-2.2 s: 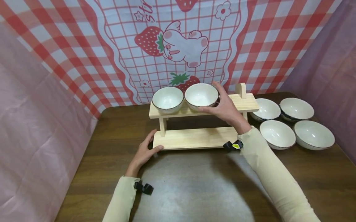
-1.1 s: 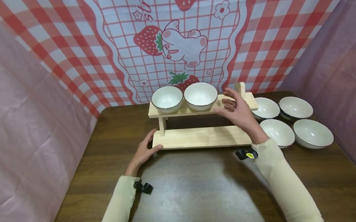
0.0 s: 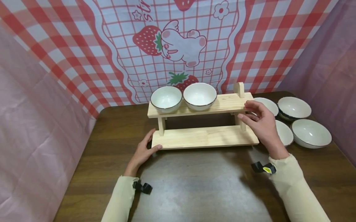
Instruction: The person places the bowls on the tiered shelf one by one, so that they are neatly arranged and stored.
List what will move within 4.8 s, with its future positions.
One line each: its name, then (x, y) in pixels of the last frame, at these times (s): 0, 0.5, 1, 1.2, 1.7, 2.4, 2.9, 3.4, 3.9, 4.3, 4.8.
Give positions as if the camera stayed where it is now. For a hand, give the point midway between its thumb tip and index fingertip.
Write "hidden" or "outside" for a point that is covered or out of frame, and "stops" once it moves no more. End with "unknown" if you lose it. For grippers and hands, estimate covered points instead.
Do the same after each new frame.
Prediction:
right hand: (244, 109) (250, 112) (260, 117) (265, 118) (279, 120) (300, 123) (316, 125) (323, 129) (319, 131) (317, 134) (312, 135)

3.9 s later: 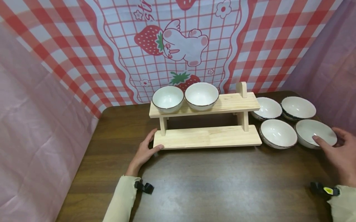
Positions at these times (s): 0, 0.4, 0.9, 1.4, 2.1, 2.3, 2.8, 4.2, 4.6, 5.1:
large white bowl with brown rim: (316, 134) (316, 134) (315, 134) (315, 134) (316, 133) (317, 133) (319, 129) (308, 121) (304, 118) (296, 112)
right hand: (324, 132) (321, 135) (317, 135) (317, 136) (319, 135) (320, 134) (323, 131) (312, 122) (308, 120) (299, 114)

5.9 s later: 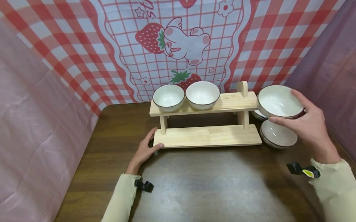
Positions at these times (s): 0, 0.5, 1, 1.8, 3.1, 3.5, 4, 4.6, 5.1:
large white bowl with brown rim: (280, 102) (266, 98) (253, 96) (242, 95) (239, 94) stops
right hand: (282, 104) (269, 99) (257, 96) (245, 96) (243, 94) (248, 94) (259, 95) (274, 101) (284, 109)

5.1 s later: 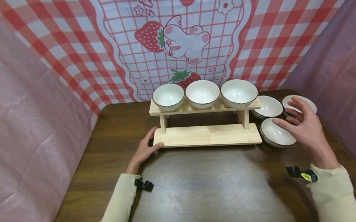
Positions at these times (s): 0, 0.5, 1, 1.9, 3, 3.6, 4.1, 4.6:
right hand: (284, 108) (291, 118) (291, 128) (282, 135) (282, 133) (282, 133) (285, 133) (288, 131)

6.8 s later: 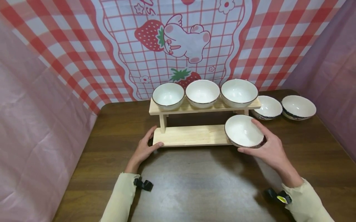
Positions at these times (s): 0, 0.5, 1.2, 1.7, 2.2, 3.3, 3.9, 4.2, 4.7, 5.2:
white bowl with brown rim: (244, 132) (231, 132) (210, 132) (197, 132) (187, 133) (175, 133) (172, 132) stops
right hand: (248, 132) (234, 132) (214, 133) (202, 133) (192, 133) (180, 134) (178, 132) stops

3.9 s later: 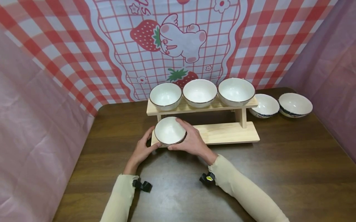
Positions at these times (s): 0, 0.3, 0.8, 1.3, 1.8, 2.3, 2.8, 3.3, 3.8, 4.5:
right hand: (176, 132) (174, 131) (174, 131) (176, 131) (184, 130) (198, 130) (214, 132) (233, 131) (254, 131) (281, 124)

